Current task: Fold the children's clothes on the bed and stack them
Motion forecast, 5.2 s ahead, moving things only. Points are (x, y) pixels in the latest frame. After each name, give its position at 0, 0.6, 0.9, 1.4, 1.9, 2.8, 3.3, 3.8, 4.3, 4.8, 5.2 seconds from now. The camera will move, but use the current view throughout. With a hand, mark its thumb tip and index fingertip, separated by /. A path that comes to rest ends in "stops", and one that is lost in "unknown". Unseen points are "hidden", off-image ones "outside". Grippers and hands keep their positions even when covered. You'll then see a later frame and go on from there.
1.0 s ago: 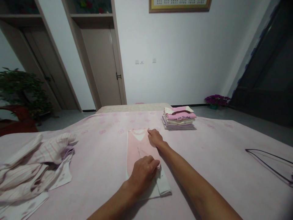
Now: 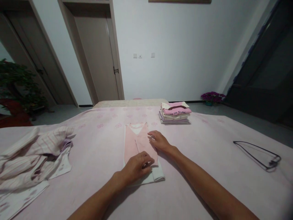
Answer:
left hand: (149, 168)/(154, 164) (148, 194)/(152, 187) (149, 195)/(151, 190) (146, 181)/(148, 181) (143, 166)/(143, 169) (141, 161)/(141, 161) (141, 158)/(142, 159) (144, 166)/(147, 166) (139, 138)/(137, 135) (136, 136)/(137, 135) (139, 137)/(139, 138)
right hand: (151, 140)/(148, 135) (157, 176)/(151, 179) (154, 173)/(151, 176) (159, 164)/(156, 161) (155, 164)/(154, 165) (156, 151)/(152, 150) (149, 129)/(146, 124) (146, 127)/(144, 124) (147, 128)/(143, 125) stops

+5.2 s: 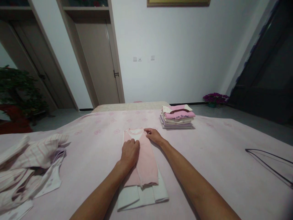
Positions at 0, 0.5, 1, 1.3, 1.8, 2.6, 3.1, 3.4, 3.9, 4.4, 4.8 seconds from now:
left hand: (137, 146)/(138, 146) (151, 165)/(151, 151) (154, 173)/(155, 155) (153, 173)/(156, 157) (153, 173)/(155, 158) (143, 213)/(151, 187) (127, 194)/(132, 189) (129, 191)/(132, 190) (125, 189)/(128, 194) (126, 193)/(129, 196) (119, 167)/(123, 161)
right hand: (147, 137)/(144, 130) (150, 133)/(146, 130) (145, 134)/(143, 131) (145, 135)/(143, 130) (145, 137)/(143, 131) (148, 164)/(145, 152) (153, 176)/(149, 169) (149, 183)/(147, 184) (157, 168)/(155, 167) (161, 178)/(155, 177) (150, 179)/(145, 170)

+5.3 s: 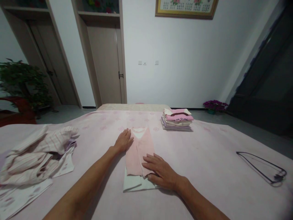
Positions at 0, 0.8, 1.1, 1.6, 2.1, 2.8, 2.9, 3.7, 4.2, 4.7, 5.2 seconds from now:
left hand: (132, 138)/(131, 131) (131, 162)/(136, 151) (121, 174)/(130, 168) (126, 171)/(131, 168) (126, 168)/(132, 166) (128, 156)/(126, 162) (129, 154)/(127, 160) (130, 155)/(129, 146) (125, 156)/(127, 147) (124, 159)/(129, 153) (119, 170)/(129, 153)
right hand: (148, 179)/(142, 165) (161, 161)/(155, 160) (161, 165)/(154, 164) (159, 164)/(153, 162) (154, 167)/(150, 161) (152, 151)/(150, 153) (152, 149)/(150, 152) (148, 155)/(146, 145) (149, 155)/(147, 146) (152, 166)/(146, 151) (155, 161)/(145, 153)

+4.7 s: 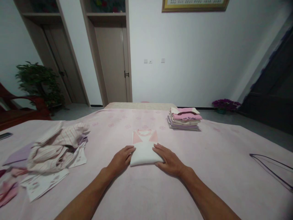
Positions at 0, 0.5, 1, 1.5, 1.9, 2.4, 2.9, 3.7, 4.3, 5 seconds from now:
left hand: (132, 155)/(137, 149) (127, 165)/(136, 150) (130, 158)/(136, 148) (130, 152)/(135, 149) (128, 149)/(131, 147) (133, 144)/(129, 135) (134, 142)/(131, 137) (134, 142)/(131, 144) (133, 148)/(135, 147) (138, 151)/(138, 153)
right hand: (159, 163)/(153, 149) (162, 159)/(152, 150) (159, 157)/(152, 151) (157, 157)/(154, 146) (159, 152)/(155, 148) (158, 144)/(157, 140) (158, 143)/(159, 136) (156, 144)/(156, 144) (165, 148)/(162, 146) (161, 155)/(156, 155)

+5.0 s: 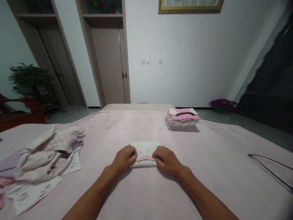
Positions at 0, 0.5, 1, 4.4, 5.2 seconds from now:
pink and white child's top: (146, 154) (146, 153) (147, 150) hidden (185, 112)
left hand: (136, 154)/(136, 157) (140, 165)/(147, 159) (143, 159)/(147, 158) (133, 148)/(136, 148) (107, 140)/(110, 135)
right hand: (159, 159)/(154, 159) (151, 167)/(147, 156) (149, 163)/(143, 150) unknown

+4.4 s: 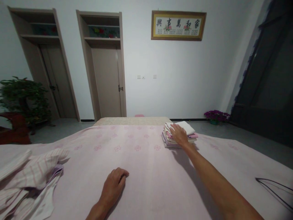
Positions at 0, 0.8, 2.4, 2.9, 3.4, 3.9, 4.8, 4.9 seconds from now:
cream striped child's garment: (25, 177) (25, 177) (114, 190) (115, 190) (131, 191) (125, 191) (138, 192) (138, 192)
left hand: (124, 176)/(128, 177) (91, 168)/(96, 160) (110, 184)/(112, 173) (106, 184)/(107, 184) (118, 201)/(120, 200) (113, 189)/(112, 173) (106, 186)/(109, 181) (107, 184)/(111, 179)

